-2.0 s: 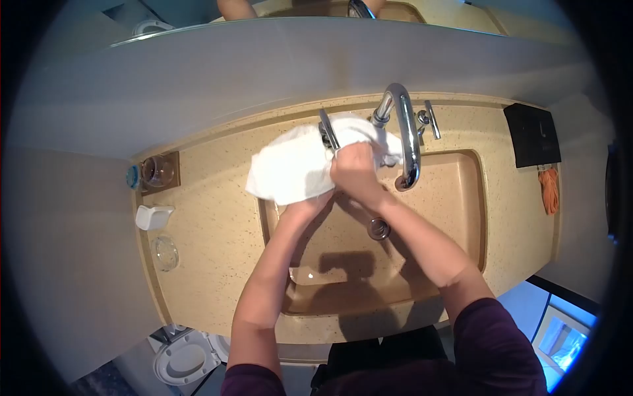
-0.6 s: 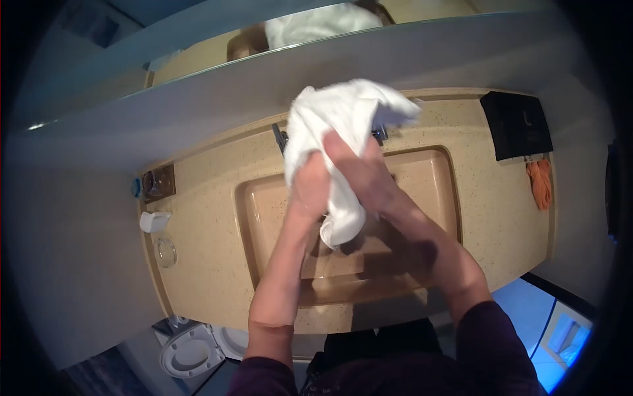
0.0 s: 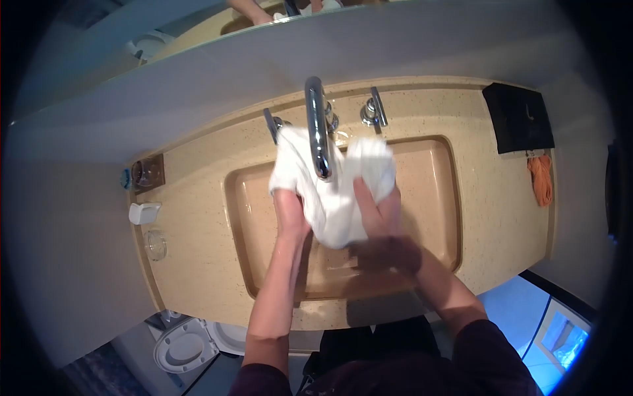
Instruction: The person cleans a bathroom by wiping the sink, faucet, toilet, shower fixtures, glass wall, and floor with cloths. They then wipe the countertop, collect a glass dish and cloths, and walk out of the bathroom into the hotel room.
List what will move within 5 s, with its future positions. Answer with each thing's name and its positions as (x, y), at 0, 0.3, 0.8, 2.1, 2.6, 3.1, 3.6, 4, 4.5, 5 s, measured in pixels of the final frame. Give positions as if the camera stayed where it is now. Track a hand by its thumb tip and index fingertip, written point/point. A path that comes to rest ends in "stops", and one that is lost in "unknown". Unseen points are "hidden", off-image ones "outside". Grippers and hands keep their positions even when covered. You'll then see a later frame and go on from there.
white towel: (334, 193) (349, 130) (344, 115) (382, 129) (376, 121) (377, 145) (390, 144) (389, 184) (392, 128) (393, 184)
left hand: (289, 158)/(301, 142) (321, 148)/(317, 136) (324, 120)/(324, 120) (376, 129)/(365, 128) (378, 126)/(375, 114) (372, 151)/(368, 137) (369, 147)/(366, 131) (357, 163)/(349, 145) (381, 135)/(364, 126) (371, 179)/(371, 176)
right hand: (353, 182)/(355, 163) (332, 155)/(333, 136) (336, 117)/(335, 115) (383, 111)/(376, 107) (384, 121)/(389, 116) (384, 147)/(382, 129) (410, 122)/(399, 101) (424, 160)/(414, 151) (412, 103)/(401, 93) (432, 213)/(431, 199)

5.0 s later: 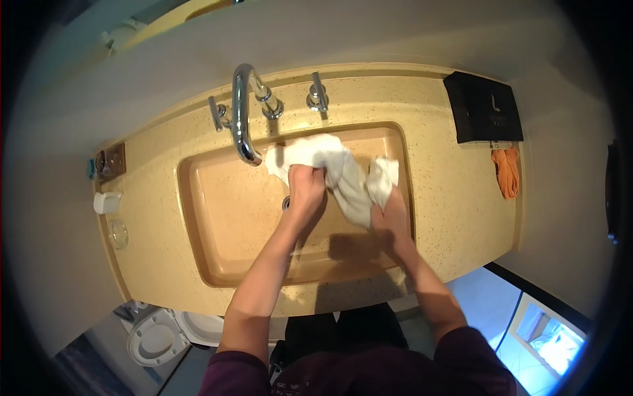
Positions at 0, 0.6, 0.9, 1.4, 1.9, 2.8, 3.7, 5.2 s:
white towel: (338, 170) (295, 181) (256, 184) (260, 224) (289, 211) (296, 243) (310, 248) (291, 300)
left hand: (315, 165)/(315, 162) (265, 181)/(256, 162) (218, 184)/(219, 170) (242, 260)/(232, 254) (343, 241)/(332, 234) (264, 260)/(262, 251) (276, 254)/(278, 245) (268, 332)/(263, 322)
right hand: (380, 200)/(380, 187) (342, 159)/(359, 143) (278, 175)/(282, 153) (265, 190)/(260, 173) (270, 191)/(260, 180) (318, 260)/(320, 246) (335, 257)/(331, 246) (312, 319)/(309, 302)

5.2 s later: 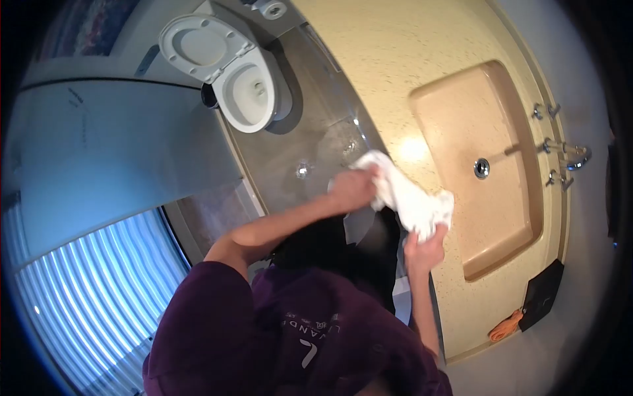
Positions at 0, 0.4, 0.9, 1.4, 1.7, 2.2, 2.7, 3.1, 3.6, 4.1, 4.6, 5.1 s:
white towel: (405, 195) (342, 142) (348, 66) (395, 42) stops
orange cloth: (506, 327) (506, 327) (506, 327) (511, 319) (476, 308) (282, 187) (193, 175) (192, 154) (187, 81) (184, 64) (173, 52) (213, 13)
left hand: (372, 186)/(377, 175) (307, 138)/(328, 140) (347, 69)/(358, 65) (376, 151)/(377, 145) (329, 187)/(331, 185) (271, 204)/(283, 192) (173, 183)/(185, 177) (168, 150)/(180, 155) (166, 78)/(177, 72) (165, 85)/(165, 82) (137, 46)/(141, 41) (156, 45)/(167, 45)
right hand: (416, 229)/(438, 221) (304, 177)/(310, 150) (473, 332)/(484, 334) (504, 319)/(517, 321) (478, 303)/(471, 306) (291, 219)/(292, 189) (196, 166)/(195, 148) (183, 144)/(185, 144) (184, 63)/(187, 63) (181, 46)/(182, 42) (178, 44)/(187, 40) (195, 14)/(207, 4)

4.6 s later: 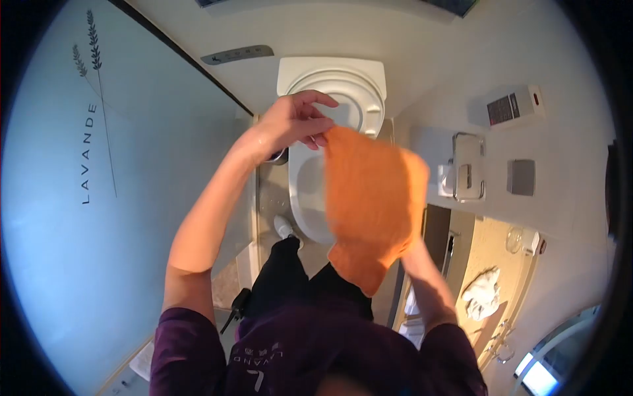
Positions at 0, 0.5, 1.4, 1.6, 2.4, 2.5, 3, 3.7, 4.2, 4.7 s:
orange cloth: (374, 203) (415, 142) (289, 84) (283, 95) (315, 131) (306, 131) (319, 132) (384, 144) (327, 143) (333, 219)
white toilet lid: (338, 99) (336, 113) (330, 184) (330, 190) (334, 200) (332, 200) (331, 199) stops
white toilet seat: (340, 107) (337, 121) hidden hidden hidden hidden hidden hidden hidden hidden
left hand: (326, 116)/(331, 105) (301, 86)/(309, 97) (307, 204)/(306, 200) (308, 216)/(306, 210) (312, 244)/(308, 234) (311, 242)/(303, 230) (310, 237)/(294, 224) (303, 225)/(300, 228) (280, 230)/(302, 229) (280, 235)/(302, 234)
right hand: (390, 197)/(389, 184) (410, 136)/(418, 121) (269, 93)/(264, 87) (270, 110)/(266, 106) (303, 137)/(302, 128) (291, 140)/(292, 133) (301, 137)/(303, 134) (380, 135)/(386, 139) (312, 146)/(315, 137) (330, 238)/(327, 229)

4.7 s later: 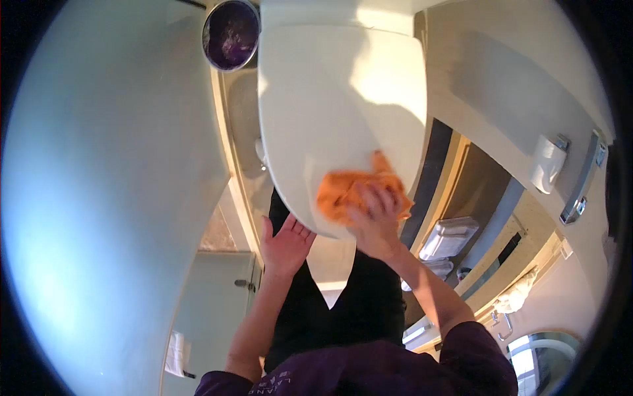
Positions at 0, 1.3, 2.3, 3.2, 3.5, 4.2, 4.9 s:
orange cloth: (361, 193) (278, 44) (360, 167) hidden (270, 22) (271, 63) (399, 74)
white toilet lid: (340, 124) outside stops
left hand: (264, 214)/(301, 205) (231, 95)/(235, 101) (273, 181)/(273, 184) (281, 173)/(281, 173) (270, 178)/(273, 178) (236, 178)/(238, 180) (290, 175)/(290, 174)
right hand: (352, 220)/(347, 207) (287, 70)/(288, 51) (359, 173)/(367, 159) unknown

